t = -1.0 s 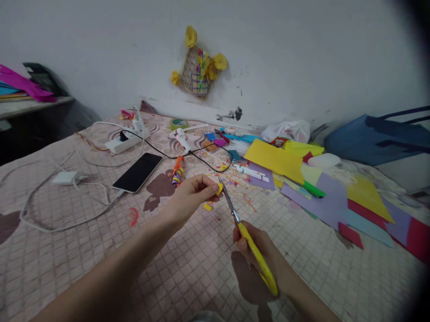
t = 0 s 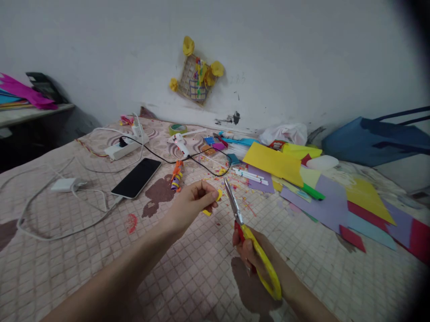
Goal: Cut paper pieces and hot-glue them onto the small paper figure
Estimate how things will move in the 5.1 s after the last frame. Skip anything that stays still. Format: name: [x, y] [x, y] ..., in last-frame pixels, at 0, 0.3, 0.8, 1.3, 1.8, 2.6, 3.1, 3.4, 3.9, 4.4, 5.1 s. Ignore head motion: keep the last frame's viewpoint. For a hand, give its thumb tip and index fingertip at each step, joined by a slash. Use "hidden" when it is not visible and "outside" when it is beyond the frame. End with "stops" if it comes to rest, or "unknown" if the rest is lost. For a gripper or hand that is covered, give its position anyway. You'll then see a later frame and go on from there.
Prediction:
yellow and red handled scissors: [244, 231] [245, 229] [259, 220] [267, 215] [265, 215] [266, 215] [261, 216] [261, 216] [267, 216] [251, 226] [244, 231]
small yellow paper piece: [219, 195] [221, 196] [231, 213] [241, 228] [244, 236] [241, 233] [239, 235] [239, 231] [234, 217] [233, 187] [227, 190]
left hand: [221, 194]/[216, 197] [222, 195]/[218, 198] [236, 211]/[227, 209] [243, 229]/[237, 227] [247, 236]/[248, 236] [245, 229]/[237, 235] [245, 236]/[237, 239] [243, 233]/[235, 235] [237, 215]/[230, 221] [235, 188]/[231, 194] [229, 189]/[227, 196]
right hand: [240, 242]/[235, 249] [242, 238]/[233, 246] [244, 226]/[243, 235] [244, 227]/[247, 226] [246, 227]/[247, 226] [243, 225]/[249, 223] [242, 226]/[246, 224] [241, 226]/[246, 224] [248, 220]/[248, 223] [242, 232]/[239, 239] [235, 239]/[237, 249]

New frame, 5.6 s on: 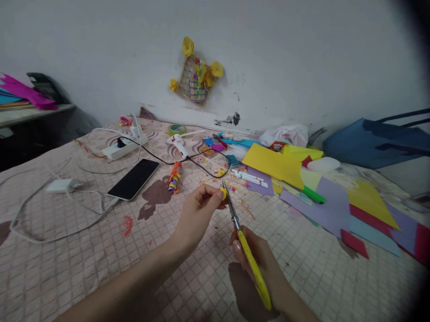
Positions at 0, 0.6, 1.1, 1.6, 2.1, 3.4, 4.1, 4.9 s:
yellow and red handled scissors: [241, 235] [241, 235] [241, 234] [241, 234] [241, 235] [241, 235] [244, 234] [261, 217]
small yellow paper piece: [223, 193] [223, 194] [222, 192] [221, 191] [222, 192] [222, 193] [221, 192] [239, 233]
left hand: [226, 193]/[224, 199] [225, 192]/[223, 199] [223, 191]/[221, 197] [222, 190]/[220, 196] [222, 192]/[222, 198] [222, 191]/[221, 198] [223, 191]/[221, 197] [242, 232]/[236, 237]
right hand: [230, 243]/[236, 252] [231, 241]/[237, 252] [230, 242]/[238, 252] [232, 243]/[240, 253] [231, 244]/[235, 253] [230, 243]/[238, 255] [236, 241]/[240, 256] [243, 232]/[245, 229]

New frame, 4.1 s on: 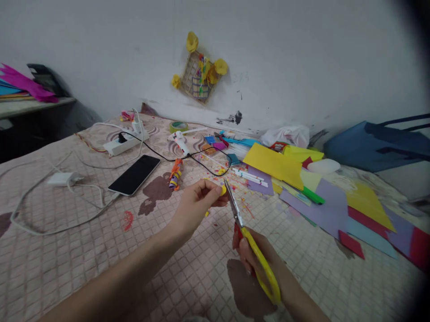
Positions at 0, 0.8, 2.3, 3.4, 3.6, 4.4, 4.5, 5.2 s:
yellow and red handled scissors: [244, 232] [262, 215] [265, 219] [244, 232] stops
small yellow paper piece: [223, 190] [239, 231] [236, 211] [223, 191] stops
left hand: [225, 188]/[223, 194] [243, 230]/[236, 234] [239, 212]/[233, 216] [224, 190]/[222, 195] stops
right hand: [236, 238]/[240, 253] [244, 230]/[245, 226] [250, 225]/[249, 230] [236, 241]/[241, 249] [235, 240]/[240, 249] [236, 241]/[245, 250] stops

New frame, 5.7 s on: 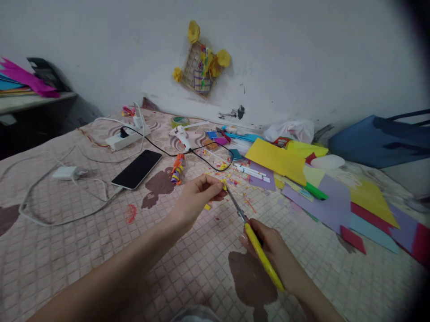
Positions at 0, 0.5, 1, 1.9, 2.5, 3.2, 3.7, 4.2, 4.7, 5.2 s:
yellow and red handled scissors: [248, 226] [247, 227] [247, 226] [248, 226] [250, 226] [249, 226] [250, 224] [252, 220] [254, 217] [263, 213]
small yellow paper piece: [224, 186] [224, 183] [225, 182] [224, 184] [225, 186] [222, 186] [221, 186] [199, 202] stops
small yellow paper piece: [208, 207] [208, 207] [208, 207] [208, 207] [208, 207] [208, 207] [208, 207] [208, 207] [221, 204] [248, 227]
left hand: [224, 185]/[222, 188] [226, 186]/[223, 189] [226, 186]/[223, 189] [224, 184]/[222, 187] [226, 187]/[222, 191] [223, 185]/[218, 187] [223, 185]/[218, 188] [197, 193]/[199, 195] [216, 205]/[216, 208] [244, 228]/[239, 215]
right hand: [237, 236]/[248, 243] [237, 237]/[246, 246] [237, 238]/[248, 246] [238, 237]/[249, 245] [240, 236]/[249, 244] [241, 236]/[250, 246] [242, 235]/[249, 244] [245, 226]/[249, 239] [246, 226]/[250, 236] [241, 224]/[246, 225]

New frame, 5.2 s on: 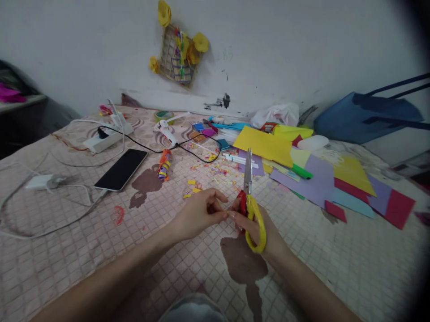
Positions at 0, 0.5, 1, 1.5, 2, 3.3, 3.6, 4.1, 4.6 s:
yellow and red handled scissors: [249, 199] [252, 197] [251, 197] [249, 198] [246, 199] [274, 185] [269, 187] [246, 198] [248, 197]
small yellow paper piece: [227, 213] [231, 210] [229, 217] [231, 215] [226, 221] [227, 229] hidden hidden hidden
left hand: [231, 215]/[226, 203] [229, 212]/[223, 216] [231, 212]/[225, 215] [230, 215]/[225, 217] [224, 219]/[221, 221] [227, 221]/[231, 221] [229, 220]/[230, 223] [234, 212]/[230, 202] [232, 210]/[228, 202]
right hand: [229, 211]/[234, 211] [233, 209]/[237, 206] [233, 209]/[237, 207] [230, 212]/[236, 208] [228, 215]/[237, 207] [258, 191]/[259, 193] [252, 194]/[254, 194] [230, 209]/[238, 206] [231, 206]/[239, 207]

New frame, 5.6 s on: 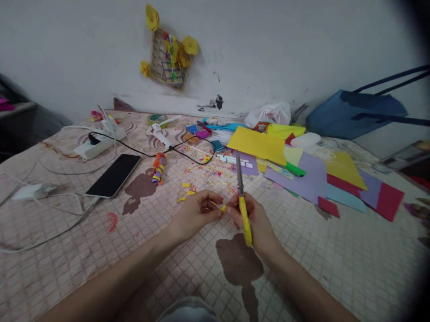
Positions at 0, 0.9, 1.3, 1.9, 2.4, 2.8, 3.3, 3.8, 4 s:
yellow and red handled scissors: [241, 199] [241, 200] [227, 213] [221, 215] stops
small yellow paper piece: [223, 208] [216, 193] [201, 176] stops
left hand: [227, 215]/[223, 203] [216, 193]/[213, 199] [201, 180]/[200, 184] [200, 181]/[200, 186] [201, 183]/[201, 187] [201, 183]/[200, 187] [200, 182]/[200, 186] [199, 181]/[199, 184] [198, 180]/[198, 183]
right hand: [225, 208]/[232, 205] [227, 209]/[232, 209] [218, 221]/[221, 226] [212, 224]/[217, 231] [212, 223]/[219, 232] [213, 226]/[222, 234] stops

